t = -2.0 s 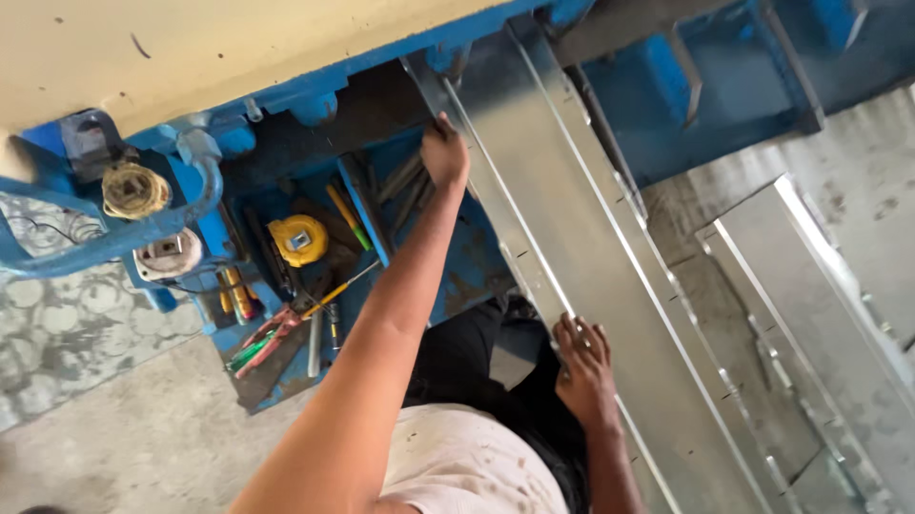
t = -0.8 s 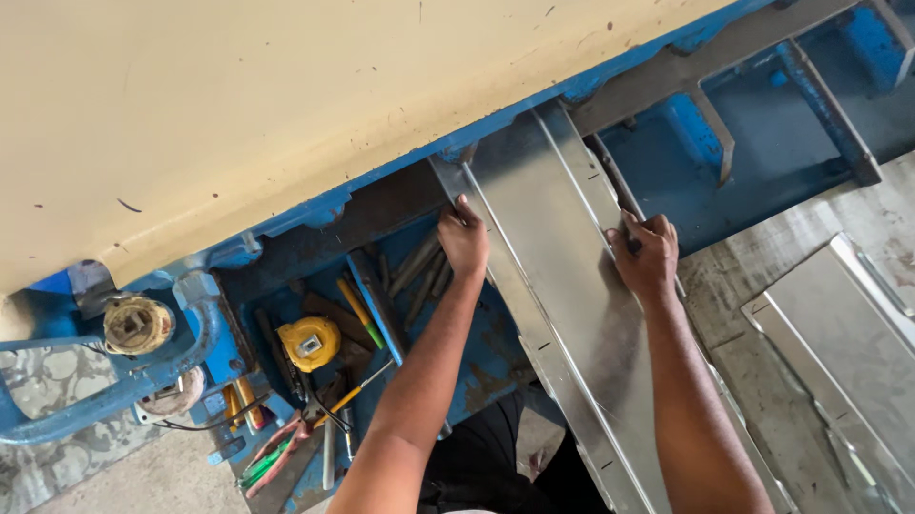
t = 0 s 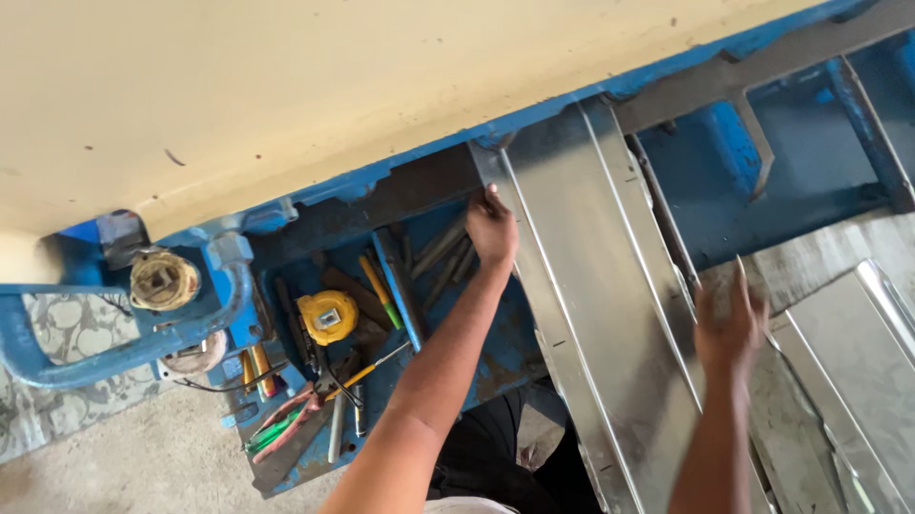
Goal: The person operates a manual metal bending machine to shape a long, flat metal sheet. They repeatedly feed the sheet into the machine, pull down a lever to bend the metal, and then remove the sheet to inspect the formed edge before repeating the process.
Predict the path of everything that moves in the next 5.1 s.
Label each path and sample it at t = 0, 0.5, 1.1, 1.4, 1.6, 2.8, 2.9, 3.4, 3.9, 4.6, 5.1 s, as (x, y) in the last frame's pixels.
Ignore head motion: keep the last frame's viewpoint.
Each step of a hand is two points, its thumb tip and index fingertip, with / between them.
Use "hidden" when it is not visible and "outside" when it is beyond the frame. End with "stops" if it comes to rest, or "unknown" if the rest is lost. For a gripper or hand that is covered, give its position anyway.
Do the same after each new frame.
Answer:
long ribbed metal sheet: (612, 307) (614, 320) (613, 319) (614, 319) (618, 310) (619, 319) (620, 319) (620, 320) (618, 312) (626, 324) (610, 306)
right hand: (699, 292)/(735, 266) (696, 328)/(701, 304) (705, 324)/(709, 297) (705, 323)/(709, 298) (701, 320)/(706, 295) (699, 318)/(706, 294) (699, 317)/(704, 292) (701, 317)/(707, 294) (696, 321)/(701, 297) (697, 296)/(726, 264) (633, 206)/(634, 178)

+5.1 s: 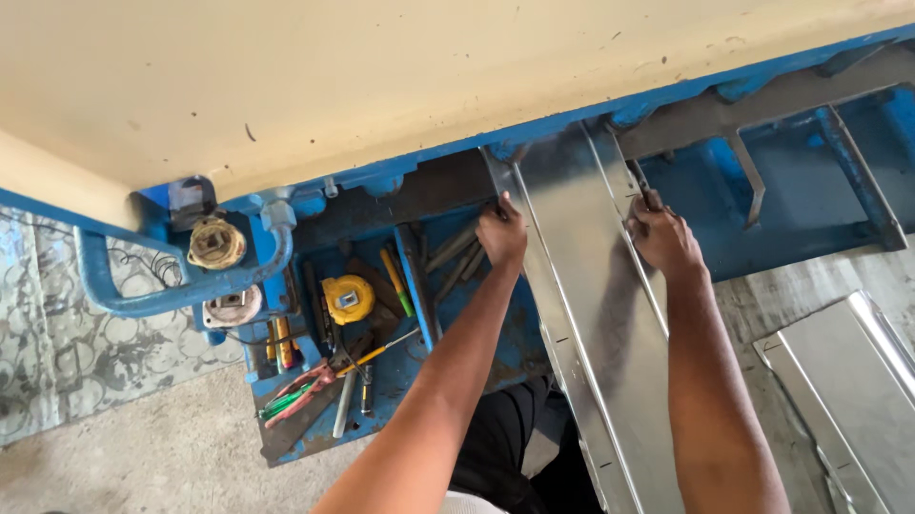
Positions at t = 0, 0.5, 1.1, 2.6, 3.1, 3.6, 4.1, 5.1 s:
left hand: (506, 193)/(511, 216) (507, 192)/(511, 212) (508, 194)/(510, 214) (518, 264)/(497, 248) (517, 236)/(505, 231) (508, 224)/(508, 224) (505, 217)/(500, 209) (504, 216)/(499, 205)
right hand: (633, 223)/(635, 199) (634, 224)/(635, 198) (633, 231)/(640, 199) (654, 271)/(666, 240) (679, 335)/(711, 320) (683, 313)/(687, 292) (676, 308)/(681, 289) (681, 304)/(686, 288)

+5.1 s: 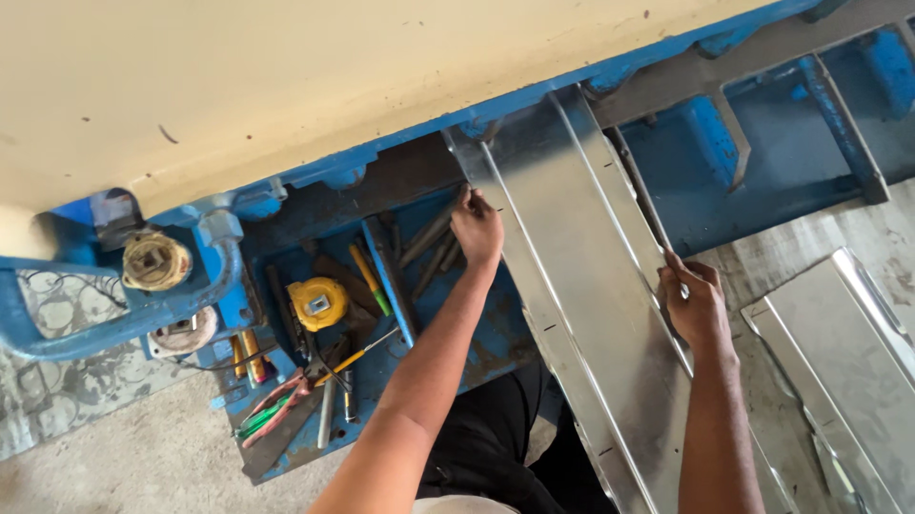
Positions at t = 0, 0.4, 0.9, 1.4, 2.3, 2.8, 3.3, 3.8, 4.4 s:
left hand: (477, 194)/(470, 183) (474, 195)/(472, 188) (473, 194)/(469, 184) (473, 194)/(471, 184) (476, 194)/(470, 185) (475, 196)/(468, 185) (475, 194)/(469, 182) (476, 195)/(469, 184) (478, 193)/(481, 198)

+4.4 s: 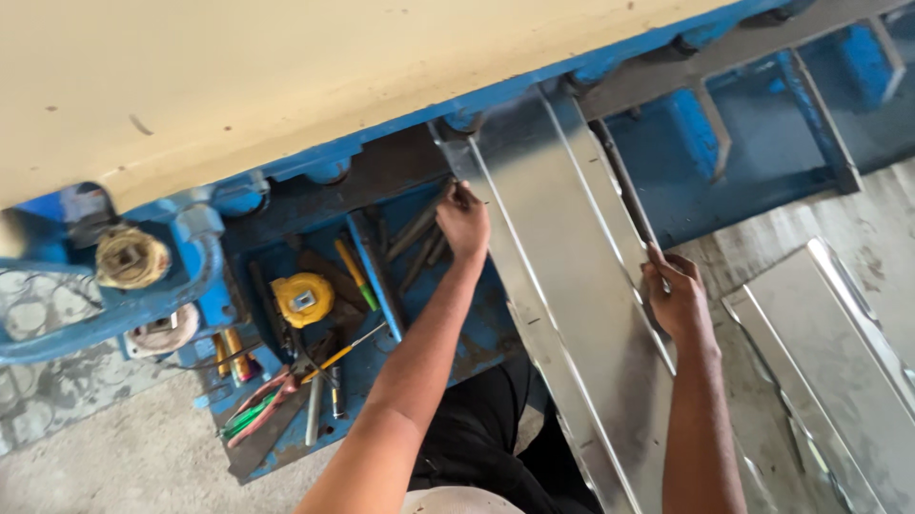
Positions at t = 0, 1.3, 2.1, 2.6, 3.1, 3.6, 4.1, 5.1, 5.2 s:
left hand: (465, 187)/(469, 192) (503, 289)/(490, 276) (461, 179)/(463, 184) (463, 179)/(463, 175) stops
right hand: (648, 269)/(650, 248) (678, 359)/(689, 336) (639, 251)/(644, 238) (647, 241)/(650, 226) stops

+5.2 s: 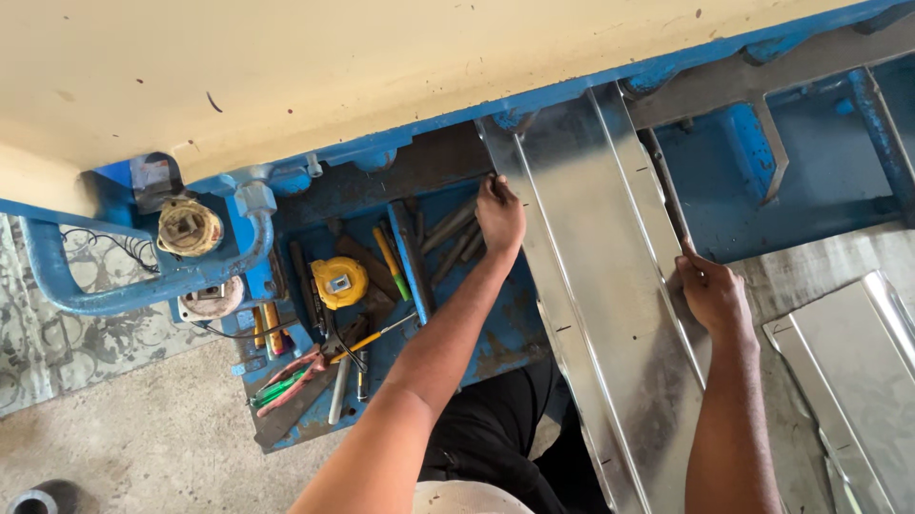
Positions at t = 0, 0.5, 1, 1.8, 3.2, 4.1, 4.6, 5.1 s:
long ribbed metal sheet: (620, 300) (616, 301) (618, 307) (612, 303) (611, 305) (612, 310) (591, 268) (597, 267)
left hand: (501, 177)/(504, 179) (499, 179)/(503, 183) (498, 180)/(504, 186) (499, 179)/(503, 184) (495, 176)/(499, 186) (486, 180)/(489, 186) (482, 184)/(493, 189) (490, 178)/(500, 186)
right hand: (682, 261)/(687, 243) (678, 260)/(684, 243) (677, 261)/(684, 244) (678, 261)/(684, 243) (677, 256)/(682, 239) (720, 378)/(728, 363) (682, 267)/(701, 251) (679, 263)/(684, 248)

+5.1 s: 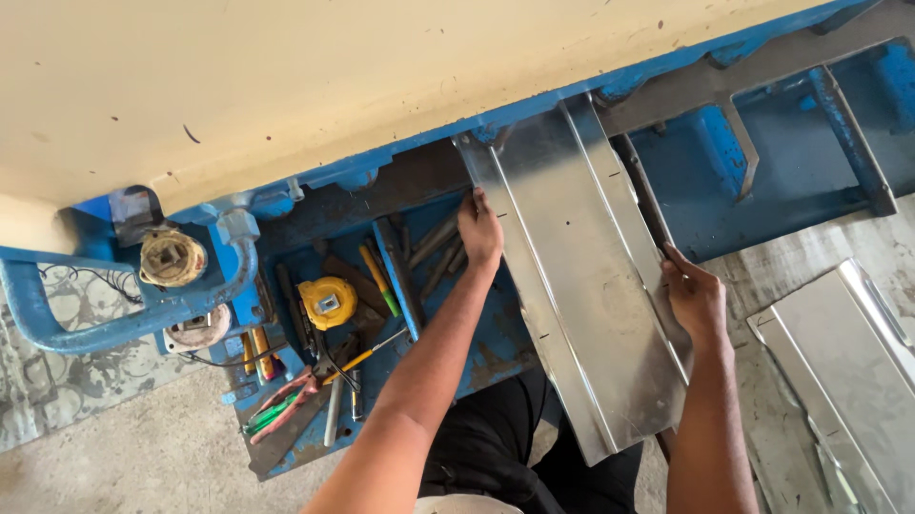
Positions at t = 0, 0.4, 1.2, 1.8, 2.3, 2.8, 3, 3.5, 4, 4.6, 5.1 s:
right hand: (668, 264)/(673, 248) (660, 273)/(675, 248) (665, 269)/(666, 253) (661, 269)/(663, 254) (665, 269)/(666, 252) (664, 269)/(664, 252) (663, 268)/(663, 251) (664, 269)/(665, 252) (663, 269)/(664, 253) (669, 277)/(677, 258) (629, 415)/(668, 327)

